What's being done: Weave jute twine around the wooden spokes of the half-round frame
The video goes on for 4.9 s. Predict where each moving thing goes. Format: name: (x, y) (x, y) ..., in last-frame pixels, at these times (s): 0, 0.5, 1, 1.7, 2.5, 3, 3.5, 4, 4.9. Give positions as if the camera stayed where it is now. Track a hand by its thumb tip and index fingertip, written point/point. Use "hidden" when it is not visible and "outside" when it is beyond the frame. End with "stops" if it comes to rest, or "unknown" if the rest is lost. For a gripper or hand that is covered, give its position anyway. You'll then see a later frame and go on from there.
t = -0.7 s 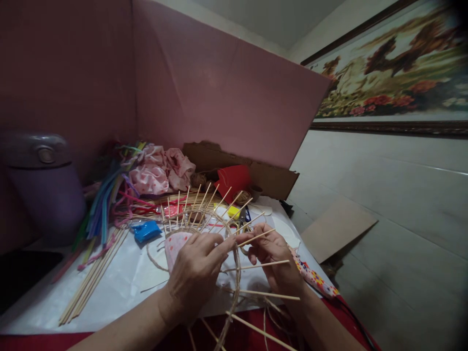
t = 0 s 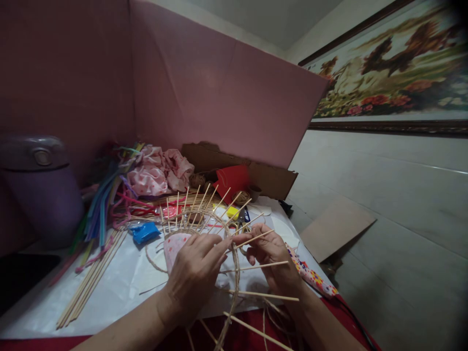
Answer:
right hand: (252, 230)/(257, 238) (250, 233)/(254, 237) (250, 235)/(256, 237) (249, 233)/(254, 235) (249, 233)/(254, 235) (248, 230)/(251, 235) (250, 229)/(253, 235) (248, 231)/(249, 235) (273, 214)/(272, 211)

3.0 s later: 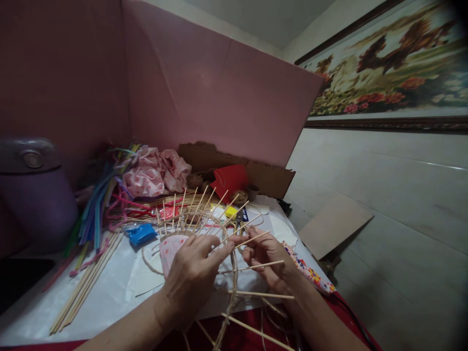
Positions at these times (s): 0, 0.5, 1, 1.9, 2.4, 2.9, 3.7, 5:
floral hot glue gun: (305, 269) (305, 269) (305, 269) (305, 269) (305, 269) (305, 269) (302, 265) (328, 251)
right hand: (245, 230)/(248, 235) (246, 228)/(250, 234) (245, 231)/(246, 235) (270, 212)/(269, 210) (267, 212)/(270, 219) (286, 216)/(286, 221) (304, 274)/(301, 257) (318, 248)/(314, 250)

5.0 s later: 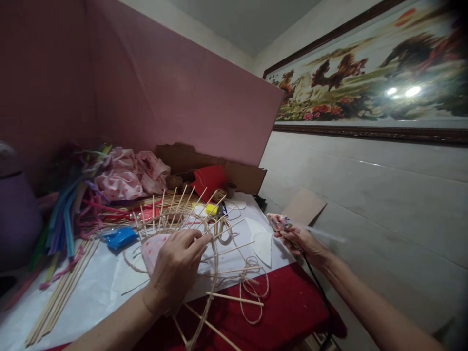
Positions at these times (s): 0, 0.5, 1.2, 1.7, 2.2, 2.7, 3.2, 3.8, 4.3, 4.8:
floral hot glue gun: (283, 227) (256, 221) (220, 219) (217, 217) (218, 217) (220, 218) (223, 218) (224, 220) stops
right hand: (281, 230)/(280, 233) (258, 233)/(267, 255) (228, 230)/(236, 244) (224, 229)/(234, 243) stops

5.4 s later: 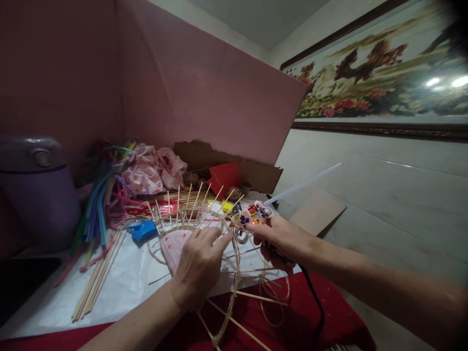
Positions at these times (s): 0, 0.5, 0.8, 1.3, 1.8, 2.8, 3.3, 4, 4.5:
floral hot glue gun: (255, 216) (255, 217) (262, 211) (308, 192) (290, 249) (292, 252) stops
left hand: (224, 244)/(232, 237) (223, 244)/(233, 237) (224, 243)/(233, 237) (223, 241)/(232, 235) (223, 240)/(231, 233) (224, 241)/(226, 240) (224, 241)/(223, 245) stops
right hand: (247, 227)/(256, 241) (247, 225)/(253, 239) (253, 216)/(256, 234) (300, 197)/(297, 209) (300, 262)/(287, 247) (239, 235)/(239, 236) (228, 228)/(232, 232) stops

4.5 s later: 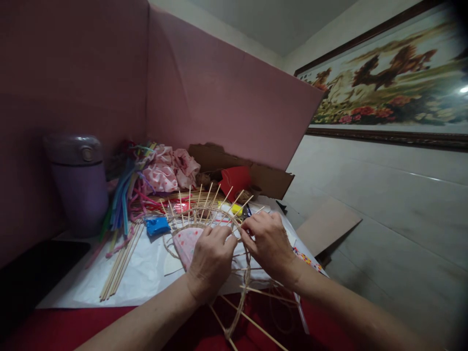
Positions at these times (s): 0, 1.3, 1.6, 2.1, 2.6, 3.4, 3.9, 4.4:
half-round frame with wooden spokes: (213, 233) (213, 232) (213, 233) (214, 233) (213, 234) (218, 231) (222, 228) (246, 225)
left hand: (235, 242)/(234, 248) (236, 241)/(240, 235) (237, 240)/(240, 237) (237, 241)/(240, 237) (238, 241)/(241, 237) (236, 236)/(242, 230) (235, 235)/(242, 229) (206, 198)/(195, 194)
right hand: (241, 228)/(244, 233) (246, 233)/(242, 233) (258, 234)/(251, 234) (258, 246)/(250, 245) (263, 253)/(252, 250) (275, 285)/(262, 265) (243, 270)/(231, 268) (271, 232)/(257, 229)

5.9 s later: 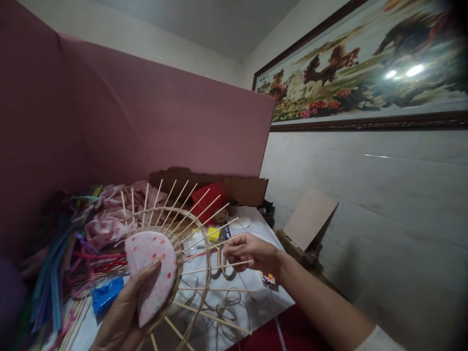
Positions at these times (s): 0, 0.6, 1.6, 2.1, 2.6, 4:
half-round frame with wooden spokes: (170, 265) (168, 265) (160, 263) (163, 263) (162, 264) (160, 266)
jute twine strand: (229, 312) (229, 312) (229, 312) (229, 312) (227, 320) (243, 338)
left hand: (164, 269)/(166, 260) (163, 268)/(166, 260) (157, 266)/(158, 257) (157, 264)/(159, 254) (154, 265)/(159, 253) (152, 264)/(155, 252)
right hand: (229, 250)/(225, 254) (269, 203)/(271, 201) (233, 219)/(235, 218) (224, 249)/(216, 252) (208, 276)/(210, 281) (218, 279)/(215, 283)

